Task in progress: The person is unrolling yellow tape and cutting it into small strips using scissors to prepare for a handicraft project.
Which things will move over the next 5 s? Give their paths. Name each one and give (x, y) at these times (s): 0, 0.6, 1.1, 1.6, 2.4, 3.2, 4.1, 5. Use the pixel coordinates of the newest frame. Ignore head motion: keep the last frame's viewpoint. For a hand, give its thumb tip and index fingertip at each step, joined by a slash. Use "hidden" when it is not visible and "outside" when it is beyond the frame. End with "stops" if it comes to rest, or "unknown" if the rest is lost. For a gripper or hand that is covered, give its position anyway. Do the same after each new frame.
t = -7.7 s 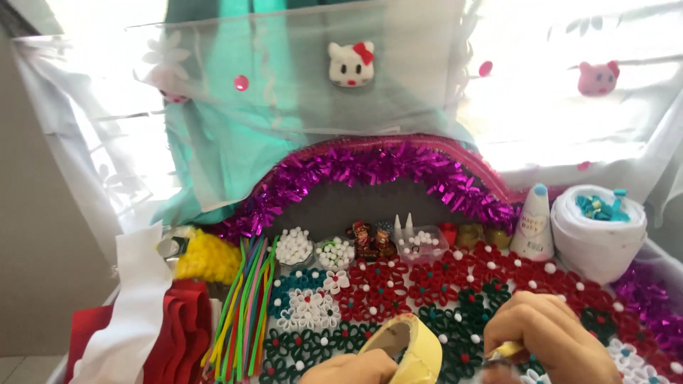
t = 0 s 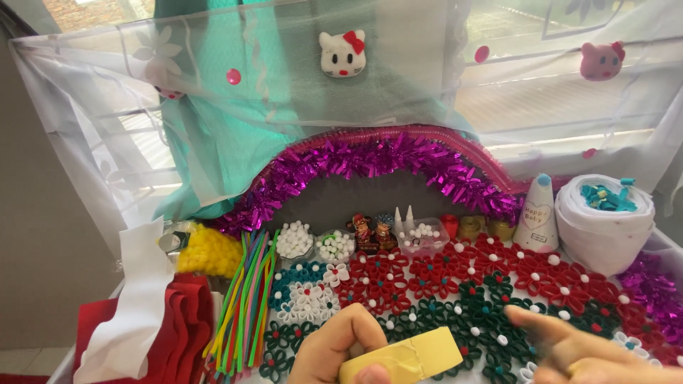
yellow masking tape roll: (401, 358) (386, 350) (398, 371) (397, 373) (404, 377) (391, 333) (401, 329) (411, 326)
yellow and black utility knife: hidden (556, 319) (519, 361) (494, 345) (480, 362) hidden (533, 325) (580, 331)
left hand: (387, 346)/(379, 360) (397, 352)/(378, 334) (405, 373)/(417, 353) (411, 383)/(415, 359) outside/(418, 359) (397, 354)/(387, 339) (420, 343)/(415, 352) (416, 356)/(417, 360)
right hand: (572, 347)/(534, 311) (582, 358)/(557, 325) (514, 328)/(502, 361) (464, 344)/(482, 366) (456, 379)/(492, 371) (444, 350)/(442, 325) (495, 357)/(470, 373) (477, 371)/(448, 362)

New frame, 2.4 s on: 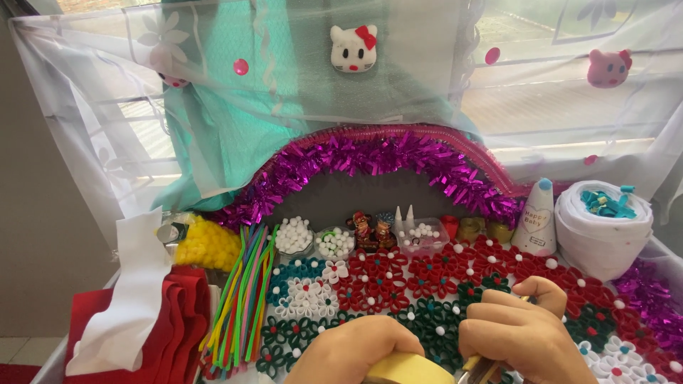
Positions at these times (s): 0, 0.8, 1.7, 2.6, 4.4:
yellow masking tape roll: (408, 373) (400, 330) (409, 325) (417, 323) (338, 310)
yellow and black utility knife: (482, 361) hidden (540, 325) (586, 332) hidden
left hand: (417, 382)/(421, 356) (407, 350)/(394, 335) (429, 340)/(422, 349) (423, 353)/(423, 357) (304, 277)/(361, 268)
right hand: (460, 377)/(493, 370) (449, 348)/(447, 324) (501, 355)/(475, 371) (482, 369)/(453, 360) unknown

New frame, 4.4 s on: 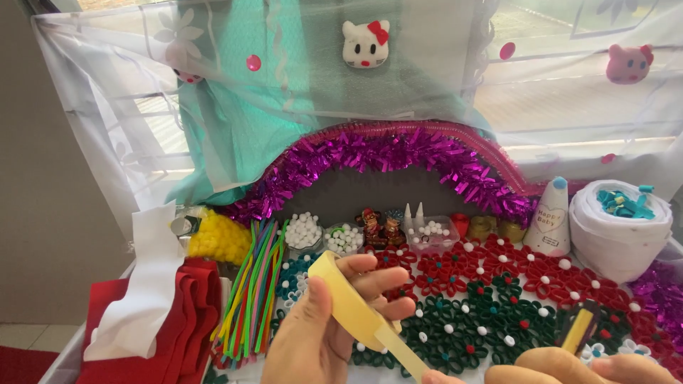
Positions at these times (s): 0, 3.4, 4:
yellow masking tape roll: (347, 303) outside outside
strip of yellow tape: (403, 354) outside (538, 359)
left hand: (314, 270)/(371, 263) outside outside/(470, 371)

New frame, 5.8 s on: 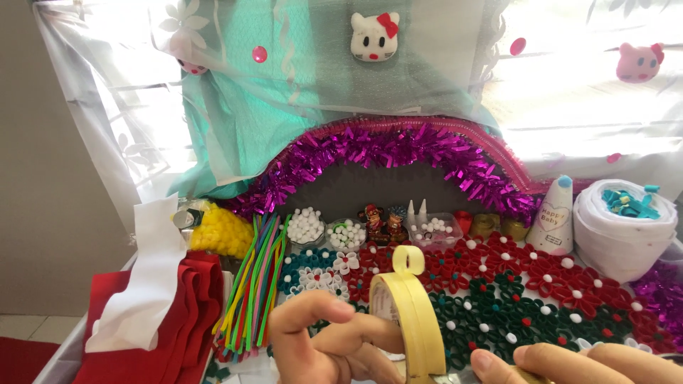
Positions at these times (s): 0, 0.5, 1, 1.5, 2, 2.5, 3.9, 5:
yellow masking tape roll: (407, 333) (390, 314) (412, 331) (407, 324) (206, 229) (137, 381) outside outside
yellow and black utility knife: (523, 375) (545, 301) (505, 304) (509, 299) (627, 364) hidden outside outside
strip of yellow tape: (409, 262) (402, 251) (451, 307) (456, 304) hidden hidden outside outside
left hand: (407, 372)/(348, 316) (414, 383)/(335, 306) outside/(389, 333) (393, 365)/(401, 319) (247, 256)/(152, 247) outside/(168, 375) outside unknown
right hand: outside/(477, 359) (573, 322)/(491, 271) (470, 303)/(463, 315) (469, 299)/(464, 308) (604, 370)/(642, 376) outside outside outside

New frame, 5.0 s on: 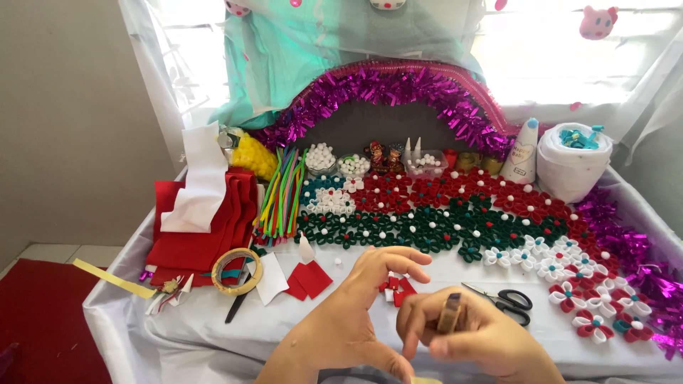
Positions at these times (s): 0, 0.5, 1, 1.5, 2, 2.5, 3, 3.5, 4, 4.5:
yellow and black utility knife: (449, 316) (458, 313) (459, 315) (458, 318) (453, 338) (409, 323) (398, 363) (412, 360) (430, 356) (453, 351)
strip of yellow tape: (424, 380) (421, 349) (411, 310) (404, 310) (389, 303) (383, 329) (358, 325) (389, 311) (403, 333) (410, 319)
left hand: (411, 382)/(421, 278) (396, 324)/(383, 275) (408, 307)/(383, 298) (401, 289)/(383, 296) (379, 280)/(356, 286) (363, 283)/(343, 289) (355, 290)/(339, 290) (387, 294)/(364, 302) (390, 301)/(365, 306) (383, 304)/(361, 305)
right hand: (431, 345)/(411, 354) (416, 330)/(423, 338) (408, 319)/(413, 314) (410, 318)/(422, 309) (411, 320)/(412, 308) (386, 344)/(382, 347) (393, 371)/(383, 378) (382, 356)/(396, 329) (415, 355)/(413, 364) (423, 332)/(410, 327)

